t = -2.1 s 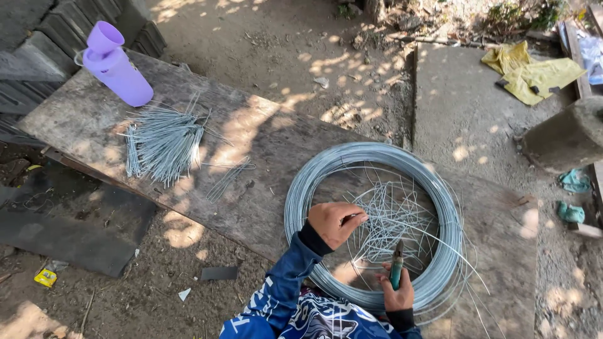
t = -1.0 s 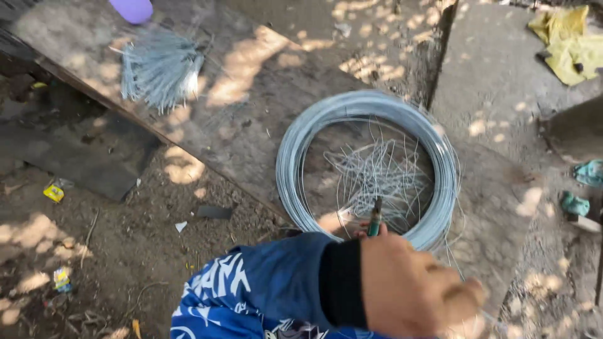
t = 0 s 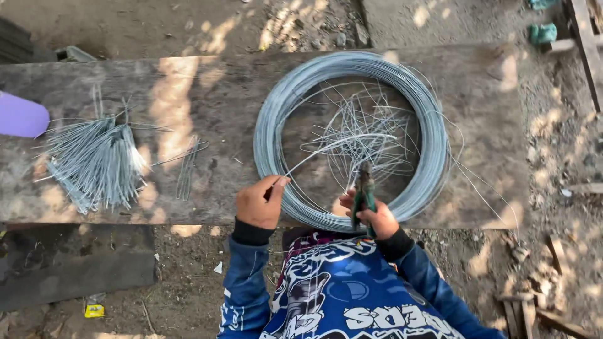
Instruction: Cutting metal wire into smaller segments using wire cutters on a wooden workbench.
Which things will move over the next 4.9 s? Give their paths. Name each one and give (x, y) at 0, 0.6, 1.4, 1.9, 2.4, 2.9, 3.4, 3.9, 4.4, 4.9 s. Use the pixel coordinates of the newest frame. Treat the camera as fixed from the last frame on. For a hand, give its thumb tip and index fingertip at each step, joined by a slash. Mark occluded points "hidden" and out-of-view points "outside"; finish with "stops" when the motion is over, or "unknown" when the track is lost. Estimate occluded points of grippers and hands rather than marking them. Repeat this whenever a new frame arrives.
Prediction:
green-handled wire cutters: (364, 191) (356, 178) (355, 179) (358, 180) (357, 187) (371, 184) (361, 191) (357, 196) (355, 192) (360, 199)
thin bunch of wire strands: (334, 144) (342, 153) (353, 142) (353, 144) (367, 149) (380, 157) (385, 166) (348, 168) (345, 167) (350, 169)
left hand: (285, 180)/(289, 179) (295, 182)/(298, 182) (296, 164)/(300, 164) (292, 163)/(296, 165) (297, 166)/(303, 167) (308, 171)/(313, 171) (340, 170)/(338, 170) (337, 179)/(354, 167) (325, 179)/(343, 167) (332, 180)/(343, 168)
right hand: (357, 216)/(349, 191) (353, 203)/(343, 181) (350, 200)/(342, 176) (350, 202)/(345, 180) (345, 209)/(343, 186) (356, 208)/(358, 180) (347, 214)/(350, 203) (353, 221)/(346, 207) (353, 215)/(343, 198) (361, 214)/(346, 214)

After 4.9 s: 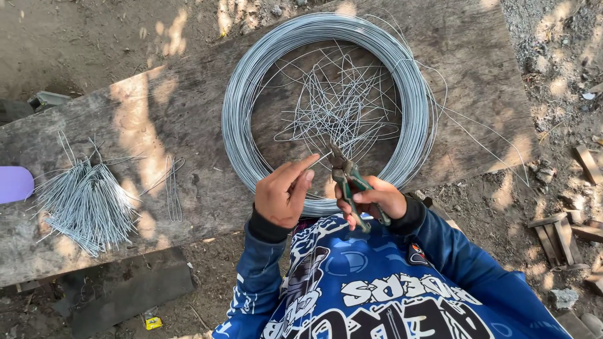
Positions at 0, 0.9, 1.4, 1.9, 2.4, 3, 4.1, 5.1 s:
green-handled wire cutters: (348, 181) (356, 177) (340, 169) (323, 184) (310, 173) (325, 165) (332, 162) (326, 156)
thin bunch of wire strands: (325, 156) (306, 151) (296, 148) (266, 150) (285, 136) (302, 144) stops
left hand: (309, 173)/(318, 157) (278, 172)/(286, 168) (269, 158)/(275, 154) (246, 165)/(252, 155) (275, 139)/(279, 138) (298, 144)/(300, 142) (308, 145)/(310, 142) (306, 146)/(305, 143)
right hand: (352, 197)/(339, 200) (375, 185)/(364, 213) (339, 169)/(326, 177) (314, 188)/(319, 207) (322, 204)/(315, 184) (331, 195)/(325, 182) (338, 188)/(337, 179) (326, 180)/(330, 177)

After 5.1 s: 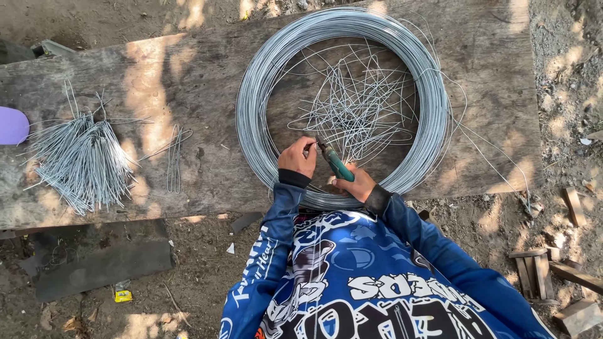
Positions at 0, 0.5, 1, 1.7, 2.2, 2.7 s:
right hand: (330, 182)/(334, 179) (322, 181)/(330, 179) (328, 180)/(332, 177) (331, 180)/(331, 177) (322, 184)/(323, 175) (324, 184)/(322, 171)

